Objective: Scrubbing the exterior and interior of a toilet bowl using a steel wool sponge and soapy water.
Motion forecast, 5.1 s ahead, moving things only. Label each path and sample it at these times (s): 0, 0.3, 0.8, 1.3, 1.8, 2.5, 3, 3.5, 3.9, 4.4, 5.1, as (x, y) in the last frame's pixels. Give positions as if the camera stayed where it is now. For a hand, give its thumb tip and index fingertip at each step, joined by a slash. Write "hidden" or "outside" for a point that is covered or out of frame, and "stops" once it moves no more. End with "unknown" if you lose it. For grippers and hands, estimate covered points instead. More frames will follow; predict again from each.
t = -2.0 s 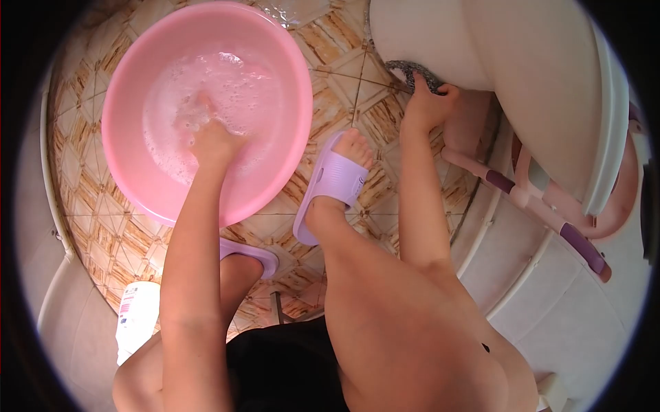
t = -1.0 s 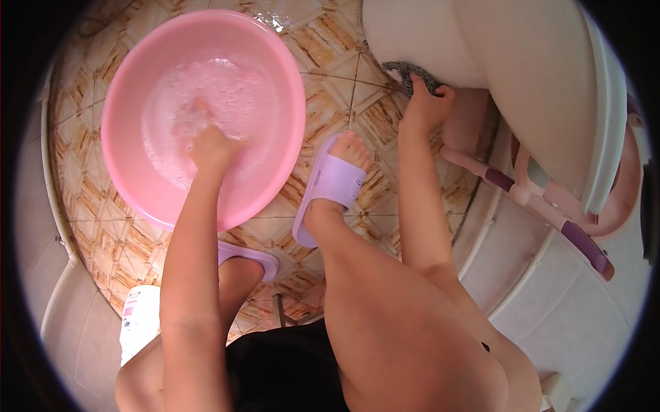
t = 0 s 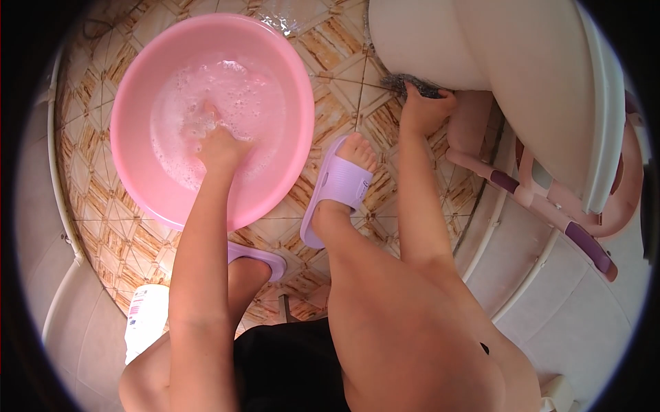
gray steel wool scrubber: (410, 85) (420, 90) (406, 83) (408, 83) (418, 90) (413, 88) (426, 113) (408, 86) (415, 90) stops
left hand: (258, 139)/(221, 136) (261, 140)/(224, 135) (258, 139)/(220, 134) (258, 140)/(222, 136) (259, 139)/(222, 133) (254, 143)/(221, 128) (261, 140)/(224, 135) (260, 139)/(219, 129) (262, 139)/(224, 133) (259, 139)/(214, 118) (259, 136)/(221, 131)
right hand: (410, 84)/(440, 95) (416, 85)/(462, 90) (408, 81)/(463, 85) (408, 82)/(466, 88) (410, 87)/(468, 91) (410, 86)/(466, 89) (425, 110)/(448, 104) (409, 82)/(438, 93) (408, 85)/(454, 87) (410, 85)/(458, 79) (413, 86)/(460, 86)

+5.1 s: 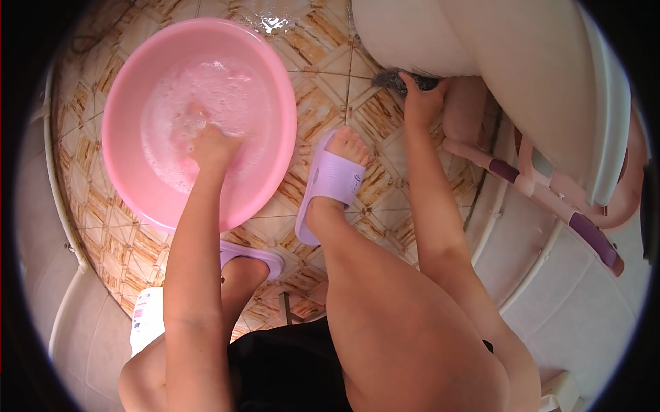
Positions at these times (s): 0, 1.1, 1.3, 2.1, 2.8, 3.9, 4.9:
gray steel wool scrubber: (404, 80) (406, 81) (408, 82) (409, 84) (398, 77) (404, 80) (418, 76)
right hand: (404, 76)/(452, 73) (403, 72)/(452, 70) (405, 74)/(453, 69) (403, 74)/(448, 69) (399, 72)/(450, 69) (405, 74)/(449, 69) (418, 69)/(476, 65)

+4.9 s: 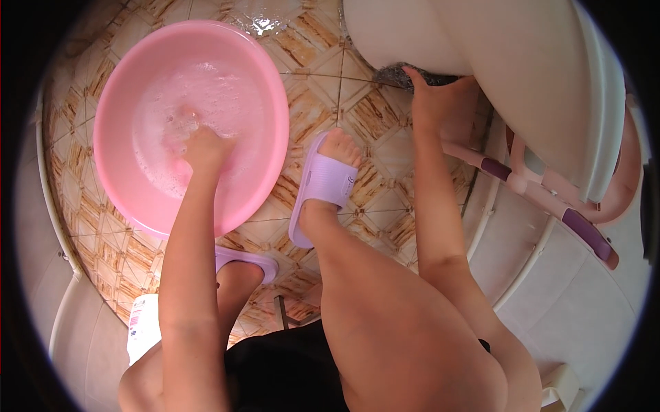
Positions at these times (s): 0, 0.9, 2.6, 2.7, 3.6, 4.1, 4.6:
gray steel wool scrubber: (409, 76) (426, 89) (409, 90) (426, 93) (431, 82) stops
left hand: (242, 137)/(204, 134) (241, 142)/(207, 130) (287, 86)/(277, 68) (268, 89)/(256, 71) (239, 159)/(200, 109) (235, 157)/(200, 112) (240, 153)/(201, 111)
right hand: (409, 70)/(467, 65) (438, 80)/(451, 83) (396, 84)/(413, 67) (432, 87)/(437, 75) (419, 74)/(463, 77) (411, 75)/(465, 81) (419, 76)/(460, 81)

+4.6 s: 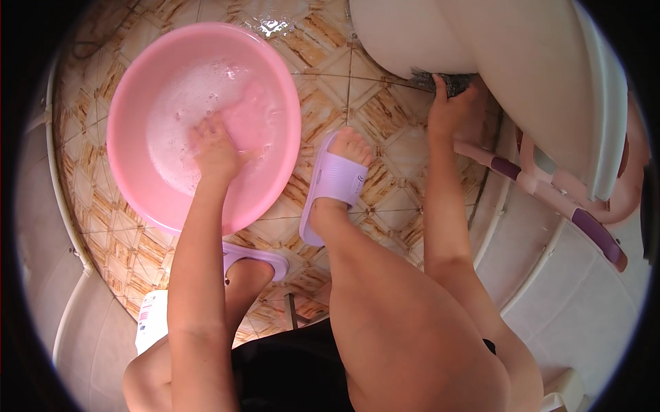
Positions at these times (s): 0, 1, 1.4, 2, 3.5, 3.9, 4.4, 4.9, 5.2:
gray steel wool scrubber: (440, 82) (438, 81) (428, 81) (416, 81) (442, 84) (447, 87) (439, 85) (394, 83) (442, 88)
right hand: (428, 75)/(470, 79) (445, 79)/(460, 74) (447, 79)/(458, 72) (432, 76)/(435, 72) (457, 80)/(468, 71) (460, 80)/(467, 73) (446, 80)/(455, 76) (404, 71)/(415, 68) (454, 78)/(464, 78)

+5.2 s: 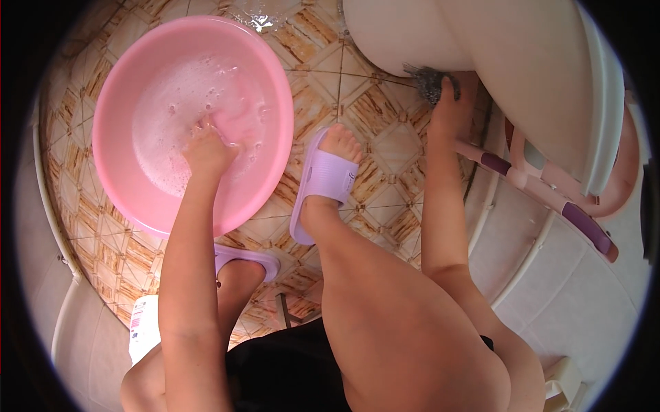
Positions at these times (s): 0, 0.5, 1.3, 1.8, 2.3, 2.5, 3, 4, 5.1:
gray steel wool scrubber: (431, 84) (373, 79) (378, 88) (425, 81) (412, 84) (398, 89) (387, 40) (361, 3) (449, 71)
left hand: (237, 145)/(205, 113) (238, 142)/(205, 113) (242, 139)/(209, 113) (243, 139)/(205, 111) (245, 140)/(206, 112) stops
right hand: (443, 75)/(453, 75) (387, 71)/(400, 67) (392, 78)/(399, 76) (434, 76)/(458, 71) (425, 72)/(436, 72) (405, 74)/(418, 68) (377, 60)/(362, 41) (358, 31)/(351, 13) (443, 68)/(476, 63)

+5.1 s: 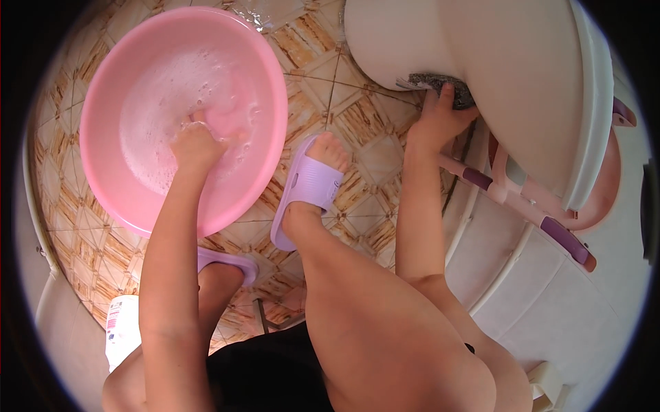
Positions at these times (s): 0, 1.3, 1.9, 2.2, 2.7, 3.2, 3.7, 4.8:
gray steel wool scrubber: (441, 89) (378, 82) (382, 32) (390, 19) (425, 55) (388, 118) (388, 163) (258, 89)
pink plastic basin: (184, 123) (184, 123) (184, 123) (184, 123) (184, 123) (184, 123) (181, 121) (167, 121)
left hand: (236, 137)/(197, 108) (243, 134)/(203, 110) (244, 133)/(206, 107) (242, 137)/(205, 110) (228, 141)/(203, 112) (212, 154)/(197, 112) (213, 169)/(205, 166) (209, 172)/(202, 172)
right hand: (437, 85)/(468, 82) (381, 80)/(409, 87) (354, 36)/(355, 24) (374, 40)/(372, 17) (416, 89)/(403, 59) (391, 140)/(391, 117) (398, 155)/(402, 134) (251, 103)/(275, 61)

